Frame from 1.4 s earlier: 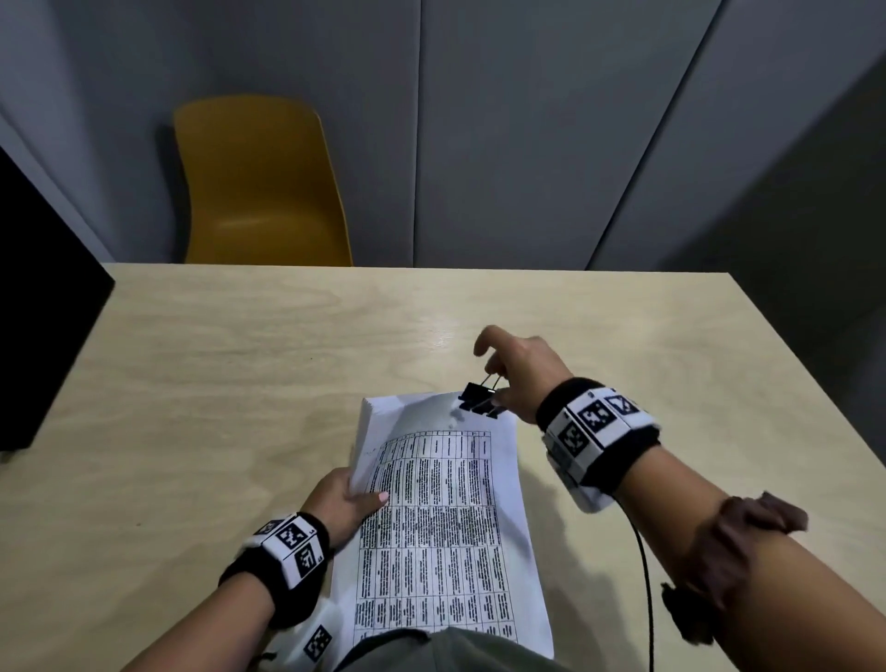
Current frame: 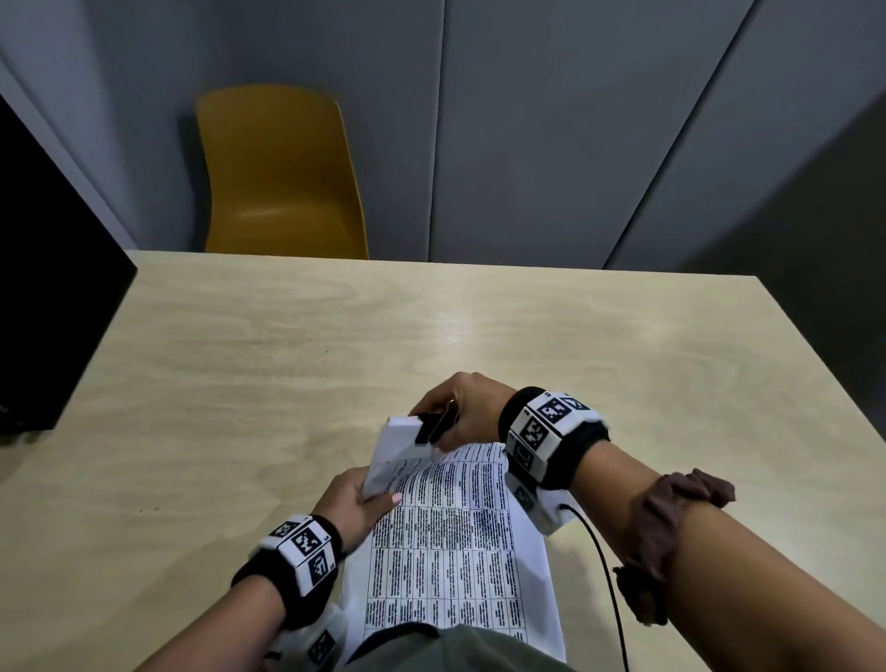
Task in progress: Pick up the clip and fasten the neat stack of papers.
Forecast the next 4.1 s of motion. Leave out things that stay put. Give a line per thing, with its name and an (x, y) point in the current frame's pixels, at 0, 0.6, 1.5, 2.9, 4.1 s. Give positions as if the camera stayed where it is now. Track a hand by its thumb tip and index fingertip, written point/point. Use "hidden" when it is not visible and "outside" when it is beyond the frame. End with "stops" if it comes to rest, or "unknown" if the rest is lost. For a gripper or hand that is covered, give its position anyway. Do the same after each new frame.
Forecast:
black binder clip: (436, 423) (436, 420) (449, 440) (441, 422) (387, 364)
stack of printed papers: (450, 538) (448, 538) (448, 542) (445, 538) (418, 471)
left hand: (401, 493)/(403, 487) (400, 493)/(394, 497) (402, 497)/(411, 475) (400, 493)/(394, 498) (362, 438)/(350, 408)
right hand: (438, 451)/(413, 418) (434, 447)/(411, 402) (450, 454)/(421, 438) (429, 439)/(423, 415) (491, 464)/(493, 471)

